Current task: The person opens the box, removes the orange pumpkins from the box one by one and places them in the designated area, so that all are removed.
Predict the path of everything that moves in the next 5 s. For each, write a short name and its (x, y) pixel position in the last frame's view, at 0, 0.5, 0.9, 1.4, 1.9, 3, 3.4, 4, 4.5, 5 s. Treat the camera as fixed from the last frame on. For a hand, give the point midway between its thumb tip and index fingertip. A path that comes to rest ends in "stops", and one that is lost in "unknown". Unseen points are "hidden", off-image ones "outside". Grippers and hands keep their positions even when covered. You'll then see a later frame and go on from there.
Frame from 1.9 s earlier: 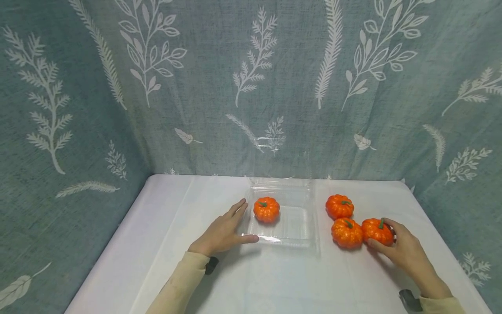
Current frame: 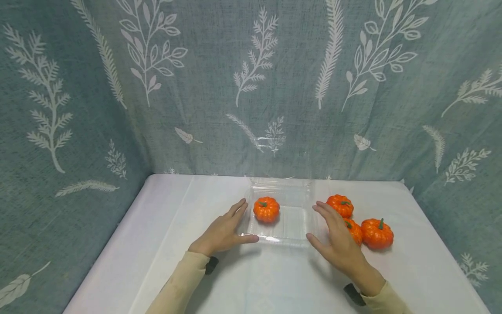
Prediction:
small orange pumpkin: (267, 209) (267, 209) (267, 209) (266, 209) (265, 209) (269, 200) (286, 204) (335, 206) (376, 207) (406, 206)
right hand: (304, 220) (278, 215) (267, 211) (258, 206) (257, 207) (262, 199) (279, 204) (328, 208) (369, 209) (399, 205)

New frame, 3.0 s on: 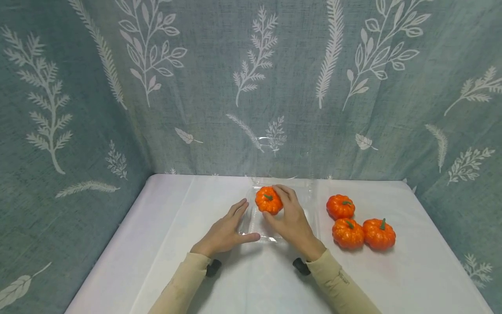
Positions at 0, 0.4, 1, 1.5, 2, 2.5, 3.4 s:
small orange pumpkin: (269, 201) (286, 204) (336, 207) (377, 208) (408, 206) (415, 215) (410, 228)
right hand: (262, 199) (279, 204) (329, 208) (371, 210) (401, 206) (407, 212) (403, 225)

